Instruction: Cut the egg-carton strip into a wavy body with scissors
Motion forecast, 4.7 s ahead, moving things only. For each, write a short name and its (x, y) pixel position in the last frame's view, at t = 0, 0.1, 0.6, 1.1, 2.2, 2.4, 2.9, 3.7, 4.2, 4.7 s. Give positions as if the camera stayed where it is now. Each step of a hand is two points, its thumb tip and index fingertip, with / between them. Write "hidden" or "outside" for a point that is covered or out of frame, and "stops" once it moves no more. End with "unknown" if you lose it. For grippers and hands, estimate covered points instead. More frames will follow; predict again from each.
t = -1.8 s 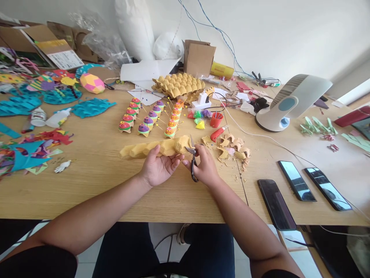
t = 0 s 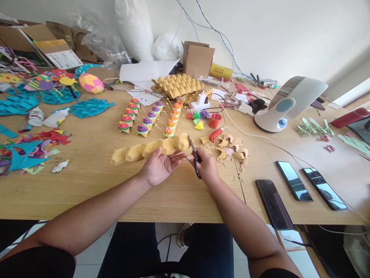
yellow egg-carton strip: (150, 148) (151, 148) (152, 147) (145, 150) (146, 155) (147, 155) (147, 149) (151, 145) stops
left hand: (163, 145)/(177, 146) (163, 144)/(177, 146) (161, 143)/(176, 145) (166, 150)/(174, 141) (172, 157)/(178, 150) (172, 157)/(177, 151) (167, 150)/(176, 146) (153, 137)/(171, 146) (147, 136)/(168, 142) (150, 137)/(170, 143)
right hand: (186, 156)/(191, 157) (186, 155)/(192, 157) (191, 152)/(196, 153) (186, 157)/(190, 156) (188, 155)/(190, 158) (188, 154)/(190, 158) (190, 151)/(194, 156) (184, 157)/(191, 147) (183, 160)/(188, 151) (183, 159)/(187, 152)

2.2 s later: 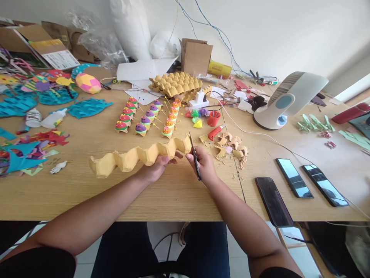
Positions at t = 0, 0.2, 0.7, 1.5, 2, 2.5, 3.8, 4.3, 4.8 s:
yellow egg-carton strip: (144, 154) (144, 154) (145, 149) (148, 144) (147, 143) (150, 144) stops
left hand: (170, 156)/(176, 149) (170, 156)/(175, 149) (164, 149)/(174, 145) (150, 136)/(169, 144) (144, 135)/(166, 141) (147, 136)/(168, 142) (147, 136)/(168, 141) (148, 136)/(168, 142) (150, 137)/(169, 144)
right hand: (186, 154)/(189, 156) (186, 153)/(188, 157) (188, 150)/(192, 154) (183, 156)/(190, 146) (181, 158)/(186, 150) (181, 158)/(186, 150) (190, 153)/(190, 149) (188, 152)/(193, 146) (187, 153)/(192, 143)

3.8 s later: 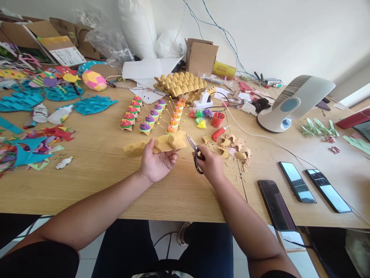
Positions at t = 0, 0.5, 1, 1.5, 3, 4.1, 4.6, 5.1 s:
left hand: (153, 135)/(173, 141) (154, 135)/(173, 142) (155, 136)/(174, 144) (156, 136)/(174, 145) (160, 139)/(175, 144) (160, 139)/(176, 142) (161, 140)/(177, 145) (161, 143)/(178, 146)
right hand: (194, 154)/(194, 149) (192, 153)/(197, 147) (191, 153)/(197, 144) (186, 158)/(191, 150) (186, 158)/(191, 151) (188, 155)/(193, 152) (191, 151)/(196, 151) (192, 152)/(196, 149)

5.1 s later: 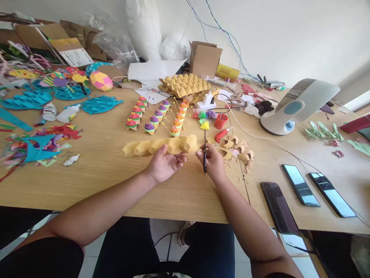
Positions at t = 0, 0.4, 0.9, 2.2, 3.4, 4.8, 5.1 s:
black-handled scissors: (205, 150) (203, 153) (201, 156) stops
left hand: (167, 143)/(182, 146) (168, 141)/(181, 147) (166, 138)/(181, 145) (159, 135)/(177, 141) stops
right hand: (196, 152)/(200, 149) (195, 153)/(201, 141) (192, 157)/(200, 140) (190, 158)/(194, 152) (199, 156)/(197, 151) (190, 158)/(195, 152) (190, 157)/(195, 153)

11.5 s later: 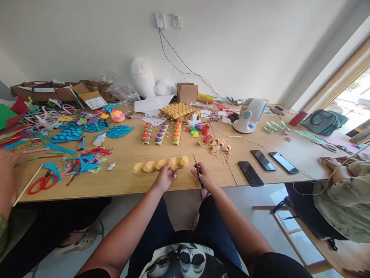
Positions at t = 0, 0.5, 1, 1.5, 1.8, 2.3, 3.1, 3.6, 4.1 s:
black-handled scissors: (198, 171) (190, 175) (185, 174) (186, 175) (193, 174) (188, 175) (188, 173) (194, 174) (196, 174)
left hand: (171, 161)/(176, 162) (166, 163)/(174, 164) (162, 161)/(175, 164) (162, 162)/(174, 165) (167, 168)/(174, 167) (168, 168)/(173, 166) (167, 168)/(173, 167) (171, 169)/(174, 164) (173, 172)/(175, 169)
right hand: (190, 171)/(194, 168) (183, 179)/(186, 171) (179, 176)/(185, 171) (180, 176)/(185, 174) (187, 173)/(189, 174) (182, 178)/(185, 173) (181, 176)/(187, 175) (187, 172)/(189, 173) (190, 179)/(192, 172)

